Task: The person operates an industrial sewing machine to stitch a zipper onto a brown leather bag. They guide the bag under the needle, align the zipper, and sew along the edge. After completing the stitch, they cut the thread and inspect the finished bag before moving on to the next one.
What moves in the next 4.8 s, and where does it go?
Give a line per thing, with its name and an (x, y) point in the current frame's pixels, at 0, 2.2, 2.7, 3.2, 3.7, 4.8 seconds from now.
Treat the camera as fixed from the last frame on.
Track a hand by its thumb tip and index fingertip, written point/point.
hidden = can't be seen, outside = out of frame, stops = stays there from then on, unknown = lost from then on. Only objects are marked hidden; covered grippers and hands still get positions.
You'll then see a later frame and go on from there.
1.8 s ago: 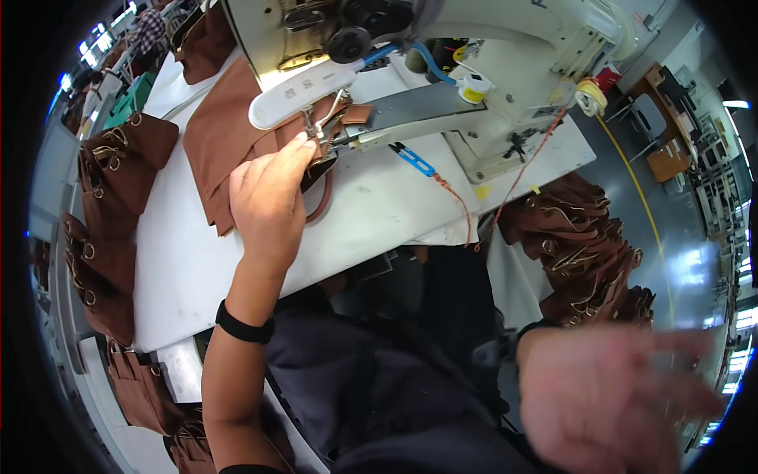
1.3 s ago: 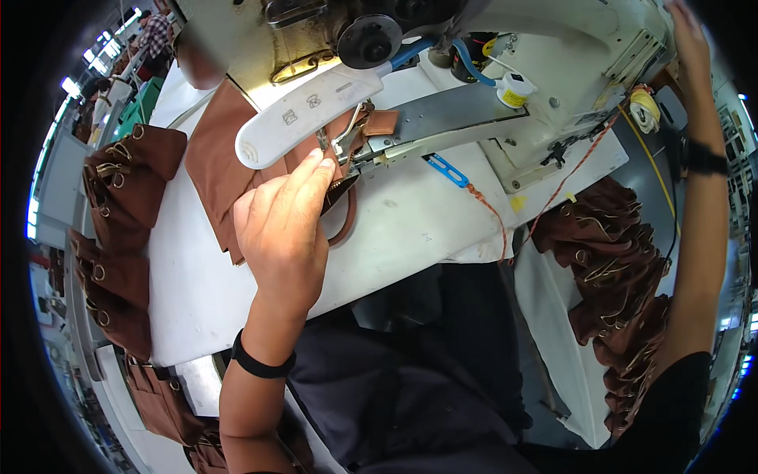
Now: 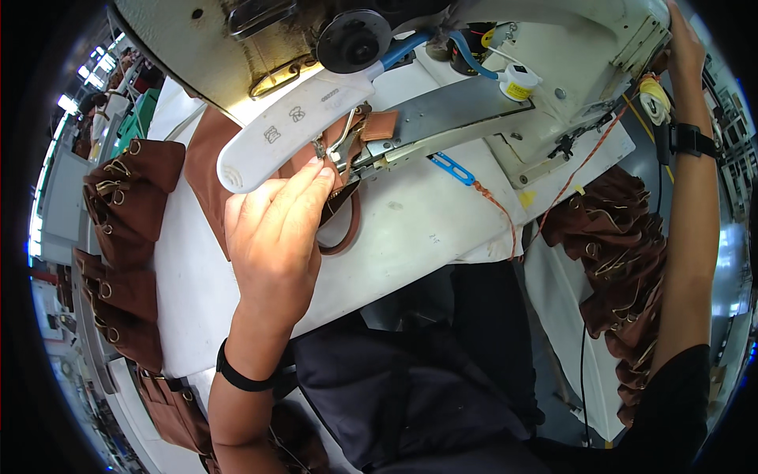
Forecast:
brown leather bag with zipper: (231, 190) (254, 196) (239, 194) (243, 200) (232, 195) (228, 194)
left hand: (302, 206)/(328, 173) (314, 195)/(318, 174) (317, 195)/(323, 174) (313, 197)/(319, 172) (318, 202)/(326, 175) (319, 204)/(324, 181)

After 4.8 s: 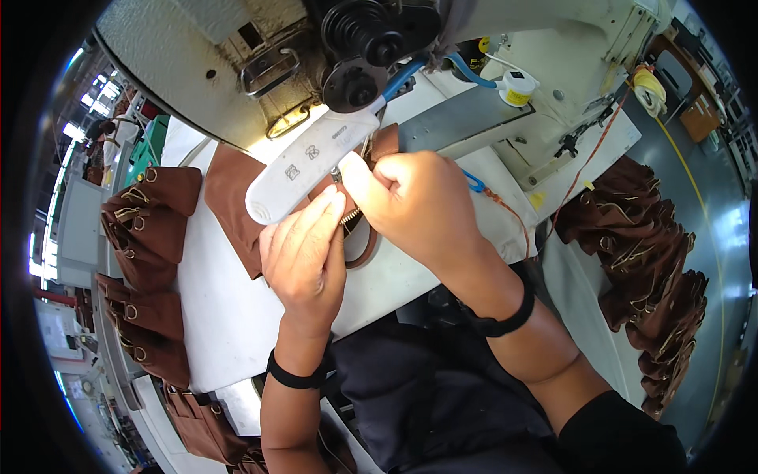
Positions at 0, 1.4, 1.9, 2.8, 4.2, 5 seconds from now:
brown leather bag with zipper: (249, 219) (244, 224) (269, 233) (272, 229) (251, 236) (244, 218)
right hand: (349, 165)/(397, 205) (359, 195)/(353, 209) (380, 171)/(365, 200) (357, 199)/(347, 212) (361, 184)/(352, 208) (363, 179)/(357, 204)

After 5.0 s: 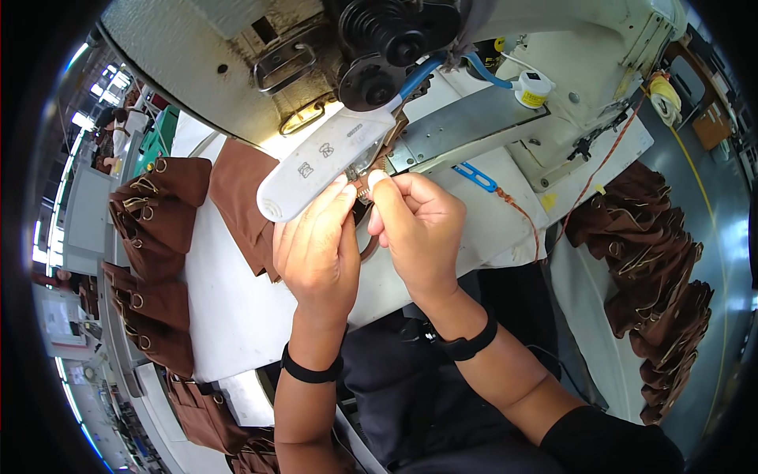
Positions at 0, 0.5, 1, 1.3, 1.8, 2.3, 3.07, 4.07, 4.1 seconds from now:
brown leather bag with zipper: (255, 211) (255, 210) (252, 206) (251, 205) (249, 202) (249, 195) (287, 223) (333, 294) (333, 294)
left hand: (344, 209)/(350, 191) (343, 204)/(346, 187) (339, 205)/(347, 190) (335, 198)/(341, 185) (337, 201)/(344, 188) (338, 200)/(343, 186) (327, 166)/(343, 135) (335, 180)/(343, 158) (336, 180)/(344, 158)
right hand: (377, 175)/(370, 200) (380, 157)/(379, 162) (371, 155)/(374, 172) (369, 155)/(379, 177) (371, 154)/(368, 168) (373, 152)/(370, 167) stops

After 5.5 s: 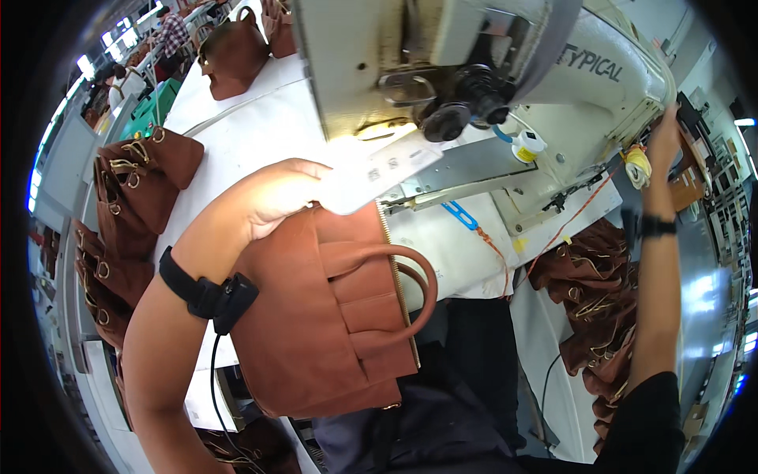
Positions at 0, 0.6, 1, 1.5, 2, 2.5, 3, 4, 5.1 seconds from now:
brown leather bag with zipper: (322, 308) (321, 306) (329, 301) (330, 305) (333, 304) (333, 305) (337, 308) (331, 307) (347, 314)
sewing machine handwheel: (667, 101) (667, 99) (675, 95) (672, 94) (671, 96) (669, 96) (672, 98) (657, 115) hidden
left hand: (353, 197)/(360, 173) (344, 191)/(358, 181) (356, 191)/(360, 170) (342, 190)/(350, 169) (337, 185)/(347, 172) (333, 180)/(346, 169) (337, 182)/(350, 175) (332, 187)/(339, 186) (348, 199)/(349, 207)
right hand: (665, 103)/(653, 102) (673, 89)/(659, 85) (678, 96)/(658, 95) (675, 104)/(659, 98) (647, 105)/(654, 104) (643, 108)/(660, 103) (660, 109)/(652, 103) (672, 79)/(665, 74) (395, 274)/(395, 291)

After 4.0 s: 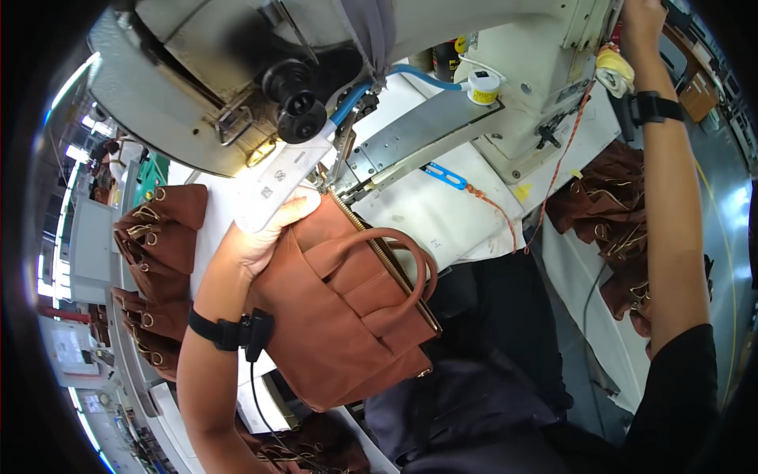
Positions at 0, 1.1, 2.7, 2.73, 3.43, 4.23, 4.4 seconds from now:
brown leather bag with zipper: (338, 302) (342, 308) (326, 289) (328, 290) (334, 290) (334, 311) (331, 313)
left hand: (303, 196)/(312, 192) (315, 204)/(322, 209) (319, 161)/(330, 150) (320, 159)/(331, 149) (338, 318)/(329, 291) (379, 338)/(385, 342) (373, 339)/(379, 342)
right hand: outside (370, 262)/(380, 277) (377, 238)/(386, 260) (377, 237)/(387, 260) (445, 273)/(436, 275) (393, 312)/(404, 338) (394, 322)/(399, 345)

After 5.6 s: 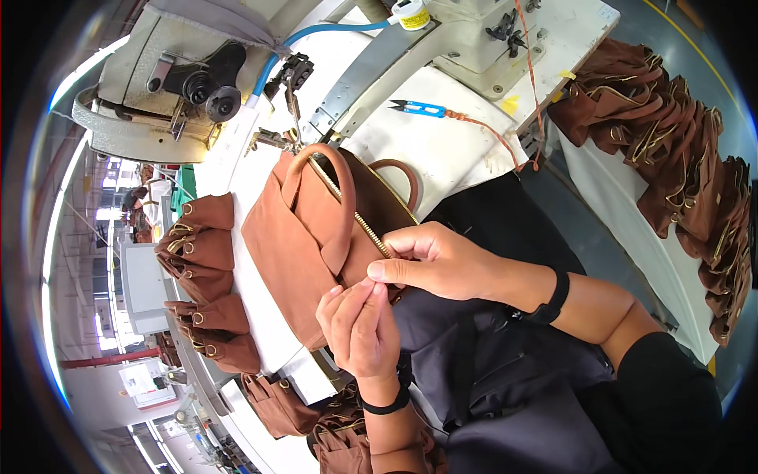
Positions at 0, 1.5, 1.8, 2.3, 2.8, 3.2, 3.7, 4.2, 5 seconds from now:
brown leather bag with zipper: (317, 237) (315, 221) (310, 218) (304, 217) (290, 216) (284, 214) (267, 202) (255, 199) (261, 207)
left hand: (378, 286)/(379, 290) (413, 291)/(337, 236) (407, 281)/(331, 227) (397, 264)/(325, 210) (372, 233)/(311, 187) (371, 231)/(324, 183) (349, 200)/(298, 172) (335, 187)/(296, 172) (319, 184)/(309, 174)
right hand: (372, 269)/(399, 282) (387, 265)/(397, 284) (379, 256)/(389, 277) (363, 239)/(383, 262) (345, 213)/(369, 229) (341, 210)/(363, 228) (318, 179)/(339, 197) (316, 158)/(325, 173) (320, 167)/(326, 178)

